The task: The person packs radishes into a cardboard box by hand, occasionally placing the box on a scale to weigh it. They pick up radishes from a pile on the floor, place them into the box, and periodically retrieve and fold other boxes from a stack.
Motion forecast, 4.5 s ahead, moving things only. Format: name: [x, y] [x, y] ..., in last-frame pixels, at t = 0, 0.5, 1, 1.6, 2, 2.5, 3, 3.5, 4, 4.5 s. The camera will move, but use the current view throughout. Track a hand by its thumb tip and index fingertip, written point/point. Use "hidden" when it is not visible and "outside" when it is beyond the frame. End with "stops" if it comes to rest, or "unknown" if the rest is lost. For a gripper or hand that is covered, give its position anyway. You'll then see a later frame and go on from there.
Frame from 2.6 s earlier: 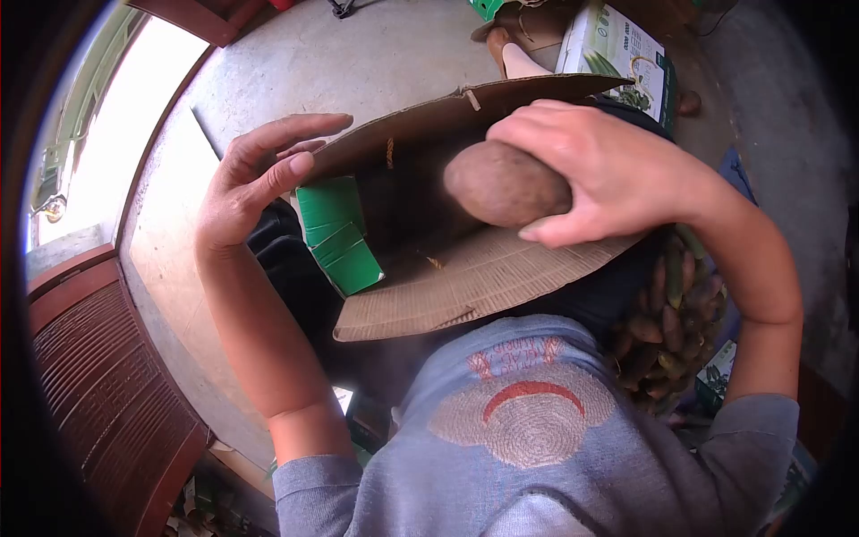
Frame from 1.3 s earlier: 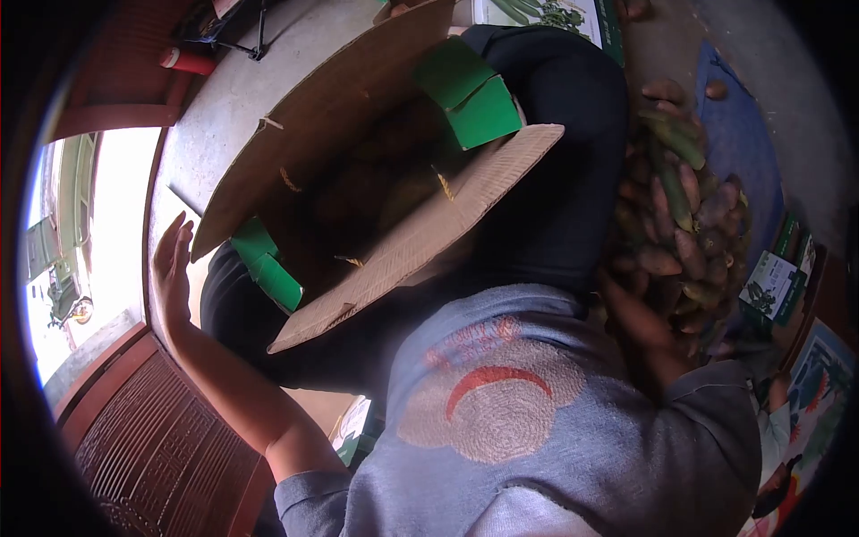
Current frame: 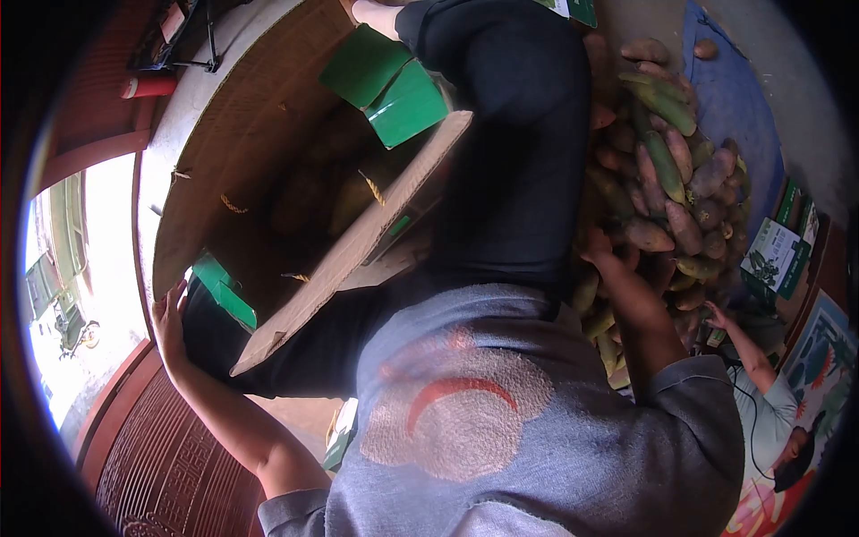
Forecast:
open cardboard box with creased green flaps: [315, 181] [315, 181] [315, 181] [316, 206] [320, 198] [316, 193] [316, 193] [316, 193] [305, 217] [306, 226]
yellow-green radish with long root: hidden hidden [652, 106] [334, 191] [343, 134] stops
mottled purple radish: [648, 235] [648, 235] [648, 235] [648, 235] [648, 235] [648, 235] [635, 229] [670, 142] [329, 174] [319, 196]
left hand: [170, 286]/[175, 276] [168, 296]/[171, 284] [123, 263]/[127, 235] [148, 271]/[159, 246] [149, 274]/[159, 248] [131, 263]/[136, 236] [136, 271]/[135, 249] [119, 253]/[123, 222] [150, 286]/[158, 241] [153, 278]/[160, 235]
right hand: [573, 241]/[589, 221] [546, 178]/[565, 163] [630, 127]/[650, 121] [303, 208]/[270, 193] [244, 121]/[198, 112] [649, 210]/[657, 189] [632, 251]/[650, 217] [659, 164]/[678, 135] [307, 231]/[256, 172] [262, 240]/[248, 213]

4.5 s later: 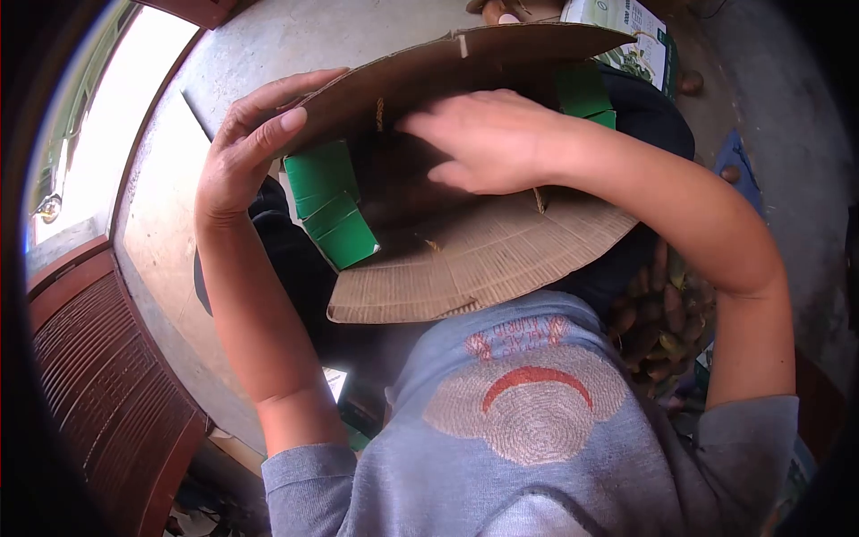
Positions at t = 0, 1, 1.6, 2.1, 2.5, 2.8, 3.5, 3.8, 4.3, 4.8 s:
open cardboard box with creased green flaps: [456, 181] [487, 166] [487, 166] [470, 156] [449, 160] [357, 109] [170, 326] [252, 404] [256, 409] [256, 409]
mottled purple radish: [460, 162] [388, 181] [388, 181] [388, 181] [388, 181] [388, 181] hidden hidden hidden hidden
left hand: [295, 116]/[328, 79] [225, 94]/[240, 59] [172, 127]/[192, 81] [396, 89]/[374, 42] [331, 78]/[289, 77] [199, 62]/[176, 58] [109, 374]/[105, 374] [172, 414]/[176, 416] [171, 423]/[166, 405] [118, 126]/[125, 87]
right hand: [448, 168]/[431, 134] [613, 275]/[612, 273] [690, 206]/[685, 216] [663, 251]/[665, 195] [628, 183]/[639, 187] [565, 52]/[548, 39] [178, 358]/[184, 361] [286, 457]/[282, 452] [525, 9]/outside [718, 153]/[716, 149]

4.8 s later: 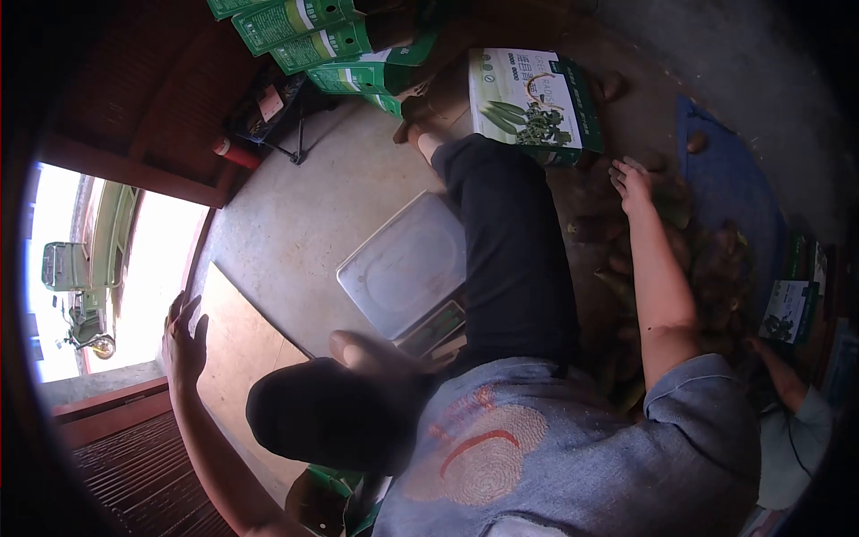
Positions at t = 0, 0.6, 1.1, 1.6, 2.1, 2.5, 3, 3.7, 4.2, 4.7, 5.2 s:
green and white radish box: [533, 105] [532, 103] [535, 101] [597, 66] [457, 73] [326, 234] [367, 283] [386, 273] [395, 284] stops
green radish with yellow tip: hidden hidden hidden hidden hidden hidden hidden [583, 368] [583, 368] [579, 370] [640, 227]
left hand: [199, 319]/[194, 298] [313, 226]/[312, 204] [320, 224]/[317, 203] [298, 244]/[293, 225] [285, 271]/[275, 254] [232, 286]/[233, 264] [277, 305]/[278, 294] [286, 299]/[280, 299] [266, 327]/[258, 300] [223, 269]/[228, 244] [275, 287]/[277, 248]
right hand: [620, 161]/[622, 156] [594, 140]/[591, 149] [576, 121]/[581, 121] [642, 26]/[650, 17] [538, 37]/[523, 29] [387, 186]/[370, 191] [474, 254]/[457, 251] [611, 257]/[612, 236] [582, 374]/[578, 354] [602, 381]/[597, 367] [689, 247]/[698, 229]

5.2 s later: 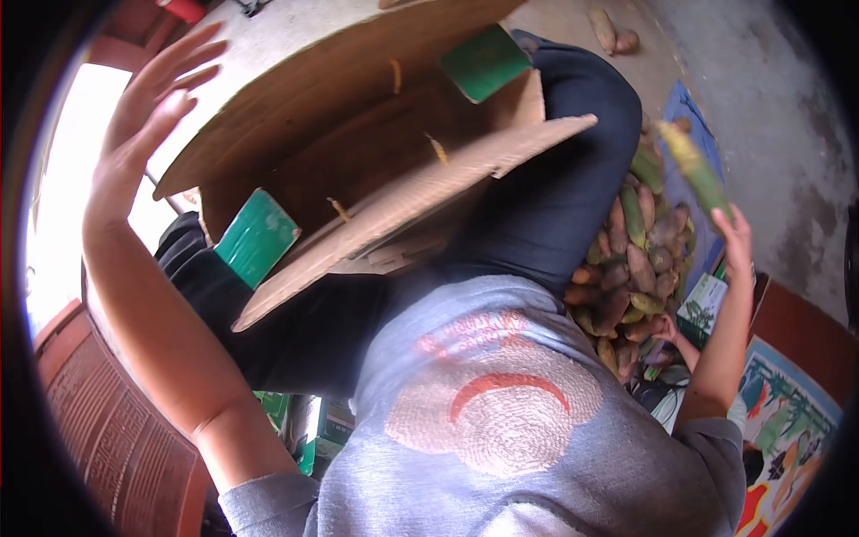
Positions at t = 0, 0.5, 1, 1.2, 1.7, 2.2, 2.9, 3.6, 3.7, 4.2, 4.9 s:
green and white radish box: [376, 168] [359, 173] [382, 202] [392, 189] [386, 185] [386, 185] [386, 185] [386, 185] [386, 185] [375, 184] [384, 189]
green radish with yellow tip: [697, 172] [299, 149] hidden hidden hidden hidden hidden hidden hidden hidden hidden
dark purple radish: hidden hidden hidden hidden hidden hidden hidden hidden [680, 93] [356, 133] hidden
left hand: [185, 97]/[214, 38] [243, 122]/[241, 101] [235, 119]/[241, 111] [240, 113]/[248, 96] [155, 95]/[171, 57] [61, 164]/[70, 143] [77, 149]/[82, 137] [101, 85]/[119, 51] [138, 108]/[162, 41] [219, 144]/[241, 84] [221, 138]/[249, 94]
right hand: [716, 212]/[719, 199] [379, 145]/[408, 101] [341, 155]/[336, 130] [353, 174]/[338, 156] outside [527, 79]/[529, 60] [500, 64]/[505, 46] [629, 141]/[640, 119] [679, 117]/[695, 91] [418, 141]/[375, 87] [297, 183]/[275, 166]

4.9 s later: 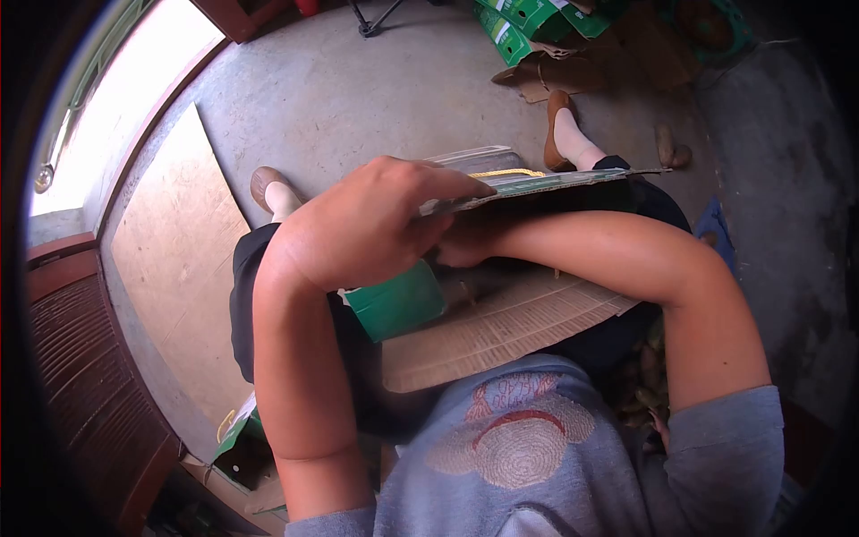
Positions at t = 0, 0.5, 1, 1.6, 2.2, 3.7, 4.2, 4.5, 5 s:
green and white radish box: [490, 275] [508, 243] stops
dark green radish: [687, 311] [687, 311] [659, 308] [643, 316] [788, 261] hidden hidden hidden hidden
left hand: [440, 222]/[479, 193] [369, 106]/[360, 59] [190, 127]/[193, 117] [199, 151]/[200, 140] [513, 231]/[502, 157] [430, 184]/[431, 136] [327, 185]/[315, 137] [234, 215]/[236, 194] [222, 206]/[225, 189]
right hand: [438, 258]/[413, 231] [725, 248]/[726, 234] [652, 318]/[667, 309] [636, 329]/[652, 311] [788, 262]/[795, 254] [746, 259]/[743, 233] [660, 343]/[662, 339] [650, 366]/[662, 358] [647, 374]/[663, 362]

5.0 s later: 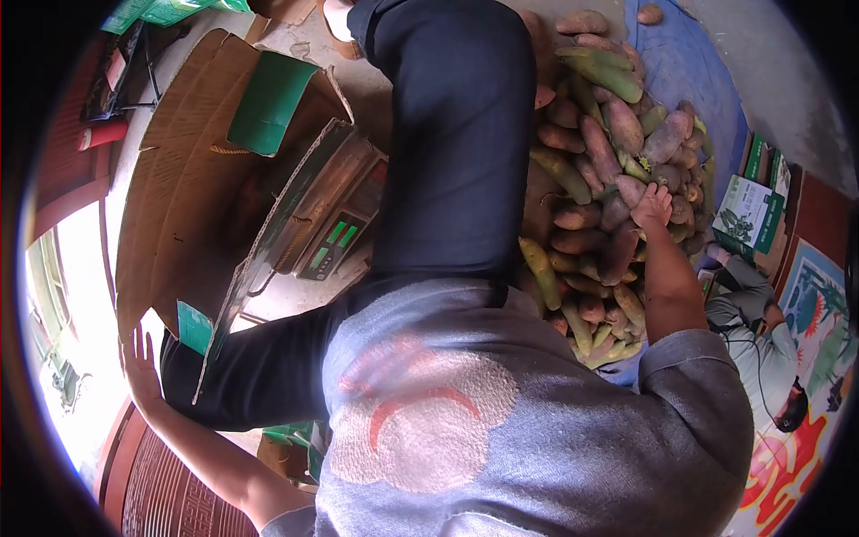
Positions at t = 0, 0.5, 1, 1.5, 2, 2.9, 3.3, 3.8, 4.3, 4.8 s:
green and white radish box: [235, 208] [235, 208] [235, 208] [242, 240] [248, 242] [249, 222] [249, 222] [249, 222] [249, 222] [250, 251]
plump pinkish radish: [634, 193] [623, 203] [620, 83] [203, 221] [289, 199] [312, 178] [312, 178] [312, 178] [312, 178] hidden
long reddish purple radish: [619, 252] [619, 252] [619, 252] [619, 252] [619, 252] [619, 252] [610, 269] [609, 234] [621, 75] [193, 257]
left hand: [121, 340]/[124, 324] [124, 344]/[124, 327] [100, 304]/[95, 256] [128, 285]/[122, 264] [126, 286]/[121, 265] [92, 334]/[89, 305] [113, 349]/[120, 329] [106, 342]/[105, 320] [79, 296]/[81, 261] [123, 313]/[121, 284]
right hand: [638, 211]/[654, 187] [633, 224]/[640, 192] [608, 114]/[638, 88] [161, 285]/[113, 250] [242, 219]/[213, 197] [631, 184]/[632, 176] [604, 252]/[620, 261] [586, 227]/[600, 236] [638, 82]/[634, 81] [171, 307]/[161, 232]

